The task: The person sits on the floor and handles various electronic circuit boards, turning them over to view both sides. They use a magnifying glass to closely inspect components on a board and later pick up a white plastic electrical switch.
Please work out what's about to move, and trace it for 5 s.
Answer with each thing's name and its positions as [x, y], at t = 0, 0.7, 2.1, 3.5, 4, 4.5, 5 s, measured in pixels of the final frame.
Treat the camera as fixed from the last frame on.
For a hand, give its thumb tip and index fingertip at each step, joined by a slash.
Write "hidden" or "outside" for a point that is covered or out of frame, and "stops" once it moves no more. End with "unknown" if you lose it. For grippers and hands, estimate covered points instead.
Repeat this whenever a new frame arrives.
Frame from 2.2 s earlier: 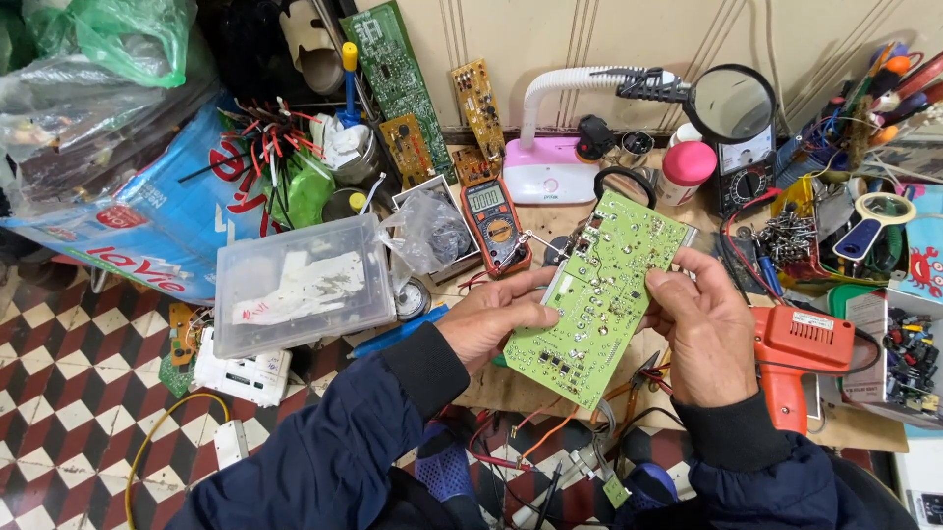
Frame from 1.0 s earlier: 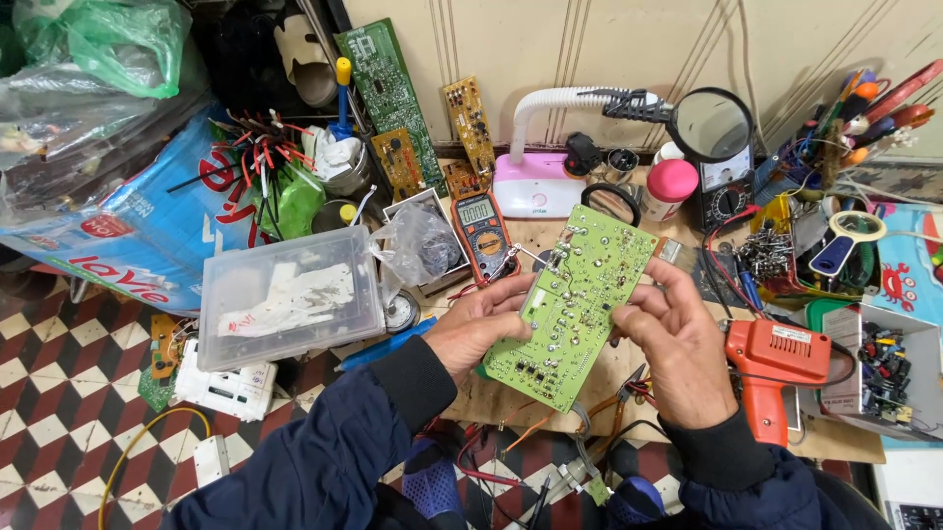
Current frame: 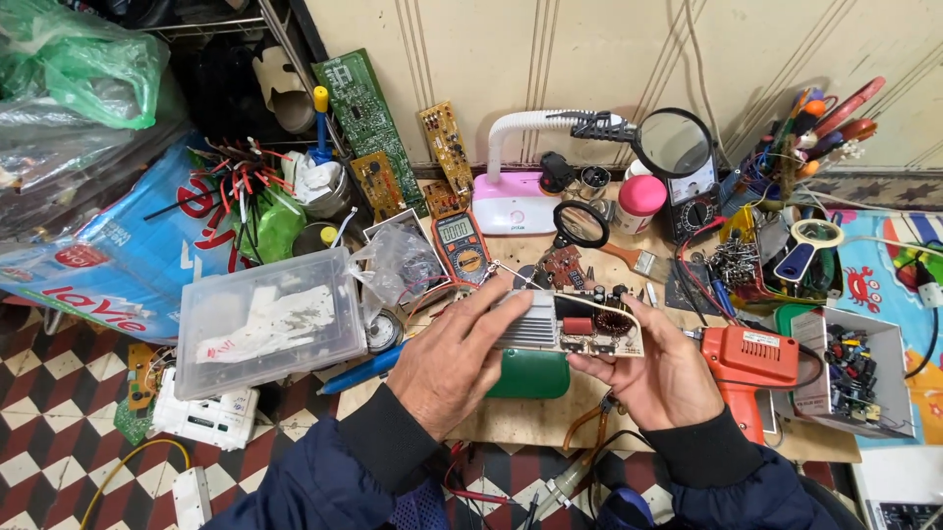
green and beige circuit board with heatsink: [567, 319] [548, 293] [526, 298] [506, 312] [499, 307] [513, 307] [511, 323]
left hand: [492, 347]/[524, 293] [435, 292]/[451, 291] [432, 290]/[429, 272] [444, 296]/[423, 256] [438, 290]/[414, 257] [442, 307]/[404, 285] [512, 385]/[510, 386]
right hand: [634, 303]/[603, 293] [642, 303]/[617, 275] [592, 344]/[622, 356] [560, 370]/[561, 306] [562, 349]/[579, 371] [555, 356]/[537, 321] [545, 392]/[565, 341]

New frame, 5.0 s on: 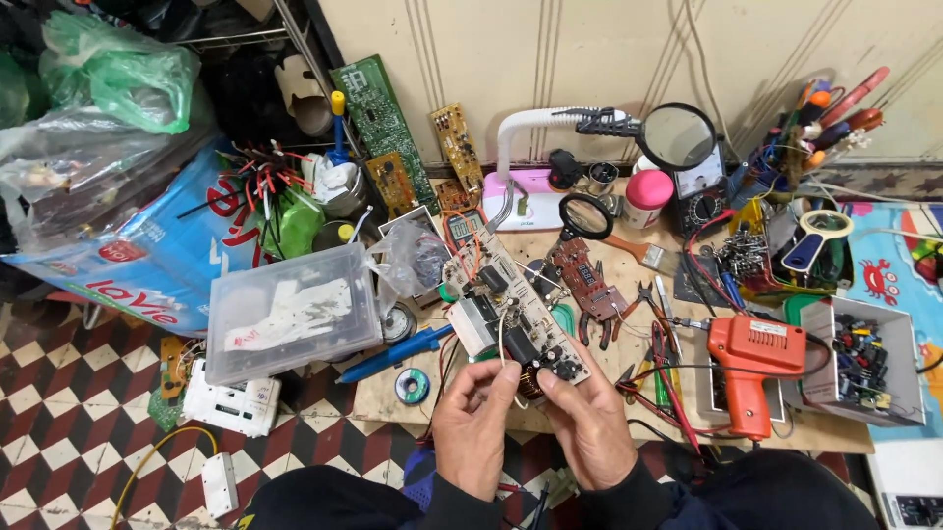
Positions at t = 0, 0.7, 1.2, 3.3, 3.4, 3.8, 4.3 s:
green and beige circuit board with heatsink: [514, 312] [515, 350] [497, 365] hidden [439, 368] [430, 370] [461, 368]
cream magnifying glass with blue handle: [816, 237] [816, 237] [816, 237] [824, 234] [824, 231] [881, 222] [708, 332]
left hand: [514, 370]/[513, 371] [499, 389]/[484, 389] [500, 405]/[488, 364] unknown
right hand: [547, 377]/[569, 331] [549, 401]/[550, 353] [548, 418]/[532, 384] [798, 250]/[831, 258] [804, 249]/[844, 252] [882, 229]/[880, 232] [721, 373]/[718, 393]

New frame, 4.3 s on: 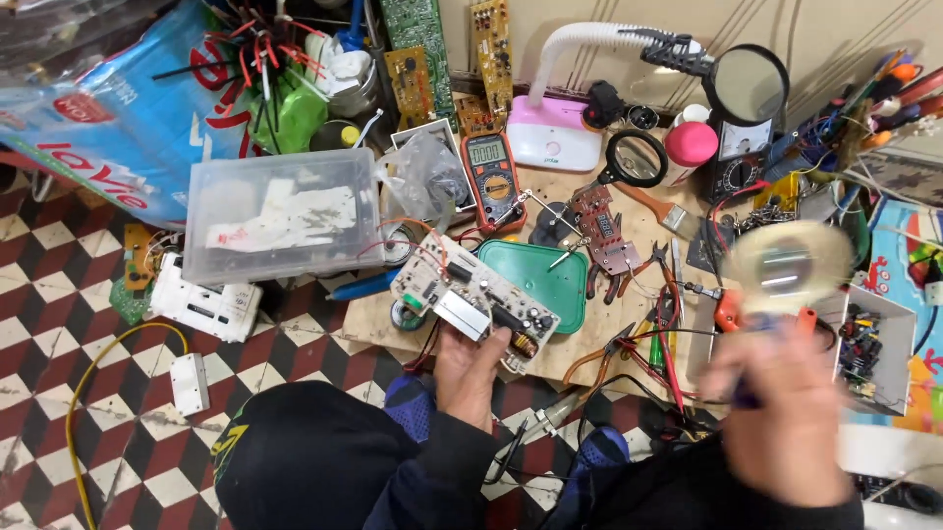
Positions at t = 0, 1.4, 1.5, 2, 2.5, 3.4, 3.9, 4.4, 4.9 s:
cream magnifying glass with blue handle: [776, 299] [511, 382] stops
left hand: [506, 334]/[475, 300] [510, 350]/[487, 314] [512, 351]/[488, 314] [508, 351]/[490, 317] [508, 351]/[487, 316] stops
right hand: [759, 342]/[750, 361] [524, 397]/[513, 373] stops

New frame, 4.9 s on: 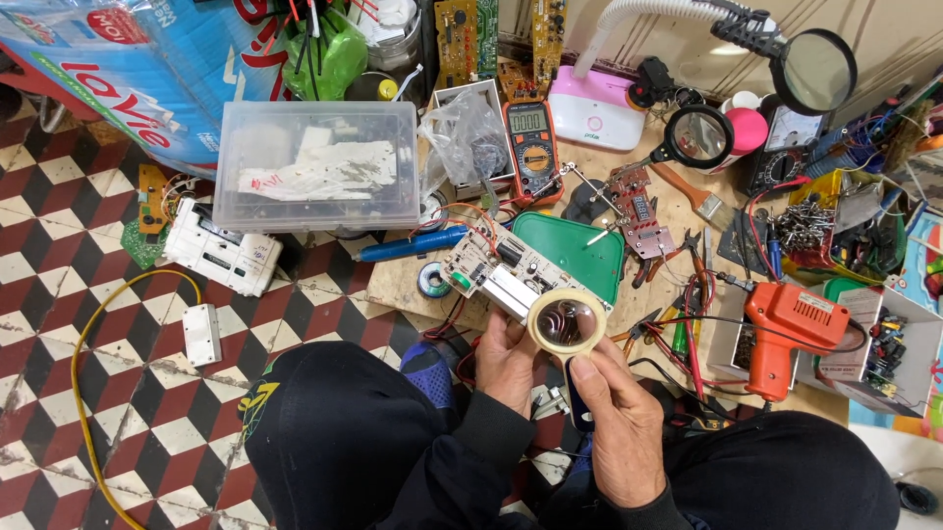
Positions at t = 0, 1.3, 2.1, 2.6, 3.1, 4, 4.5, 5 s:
green and beige circuit board with heatsink: [523, 277] [530, 285] [527, 293] [543, 308] [527, 312] [660, 317] [664, 321] [653, 308]
cream magnifying glass with blue handle: [572, 349] [893, 347] [911, 248] hidden hidden [810, 321] [757, 342] [627, 390]
left hand: [550, 323]/[520, 284] [549, 324]/[529, 290] [532, 329]/[497, 295] [545, 340]/[529, 293] [526, 370]/[503, 304] [629, 333]/[629, 267] [628, 319]/[634, 279] [589, 284]/[603, 273]
right hand: [577, 364]/[563, 345] [902, 358]/[859, 343] [911, 261]/[906, 260] unknown

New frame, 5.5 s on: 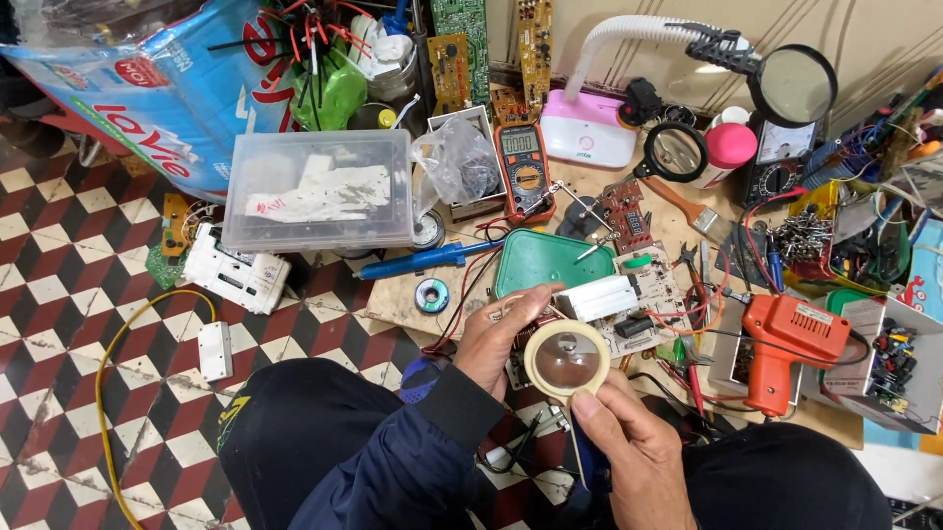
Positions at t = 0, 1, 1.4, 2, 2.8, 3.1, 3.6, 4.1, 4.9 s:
right hand: [578, 399]/[552, 385] [581, 401]/[574, 363] [584, 404]/[578, 369] [572, 410]/[557, 387] [565, 406]/[553, 379] [567, 407]/[555, 378] [572, 407]/[561, 380] [572, 412]/[563, 381] [565, 413]/[555, 385]

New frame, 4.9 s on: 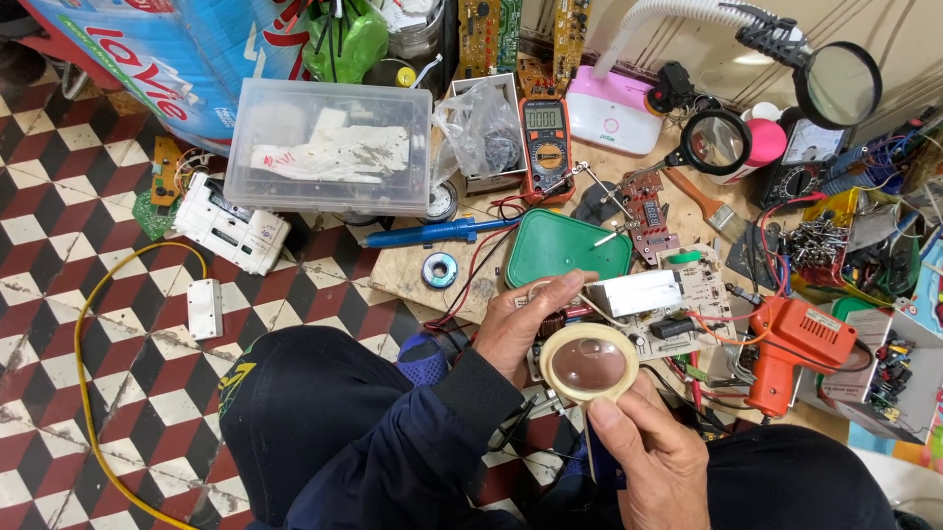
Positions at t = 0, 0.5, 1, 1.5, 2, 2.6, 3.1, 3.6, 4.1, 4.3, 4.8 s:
green and beige circuit board with heatsink: [634, 317] [633, 317] [614, 333] [584, 342] [599, 322] [583, 310] [570, 297] [564, 281] stops
cream magnifying glass with blue handle: [594, 395] [594, 396] [617, 404] [922, 377] [902, 382] stops
left hand: [576, 278]/[594, 278] [572, 279]/[592, 278] [561, 302]/[572, 290] [530, 318]/[533, 307] [544, 297]/[529, 289] [512, 301]/[515, 288] [553, 337]/[539, 317] [550, 323]/[544, 316] [556, 326]/[563, 304] [561, 333]/[570, 317] [562, 335]/[571, 320]
right hand: [594, 405]/[583, 375] [592, 407]/[583, 376] [625, 424]/[609, 403] [914, 390]/[899, 394] [822, 381]/[767, 371] [594, 311]/[620, 350] [569, 288]/[565, 279] [594, 327]/[581, 291] [579, 359]/[616, 287] [576, 363]/[624, 289] [570, 373]/[626, 298]

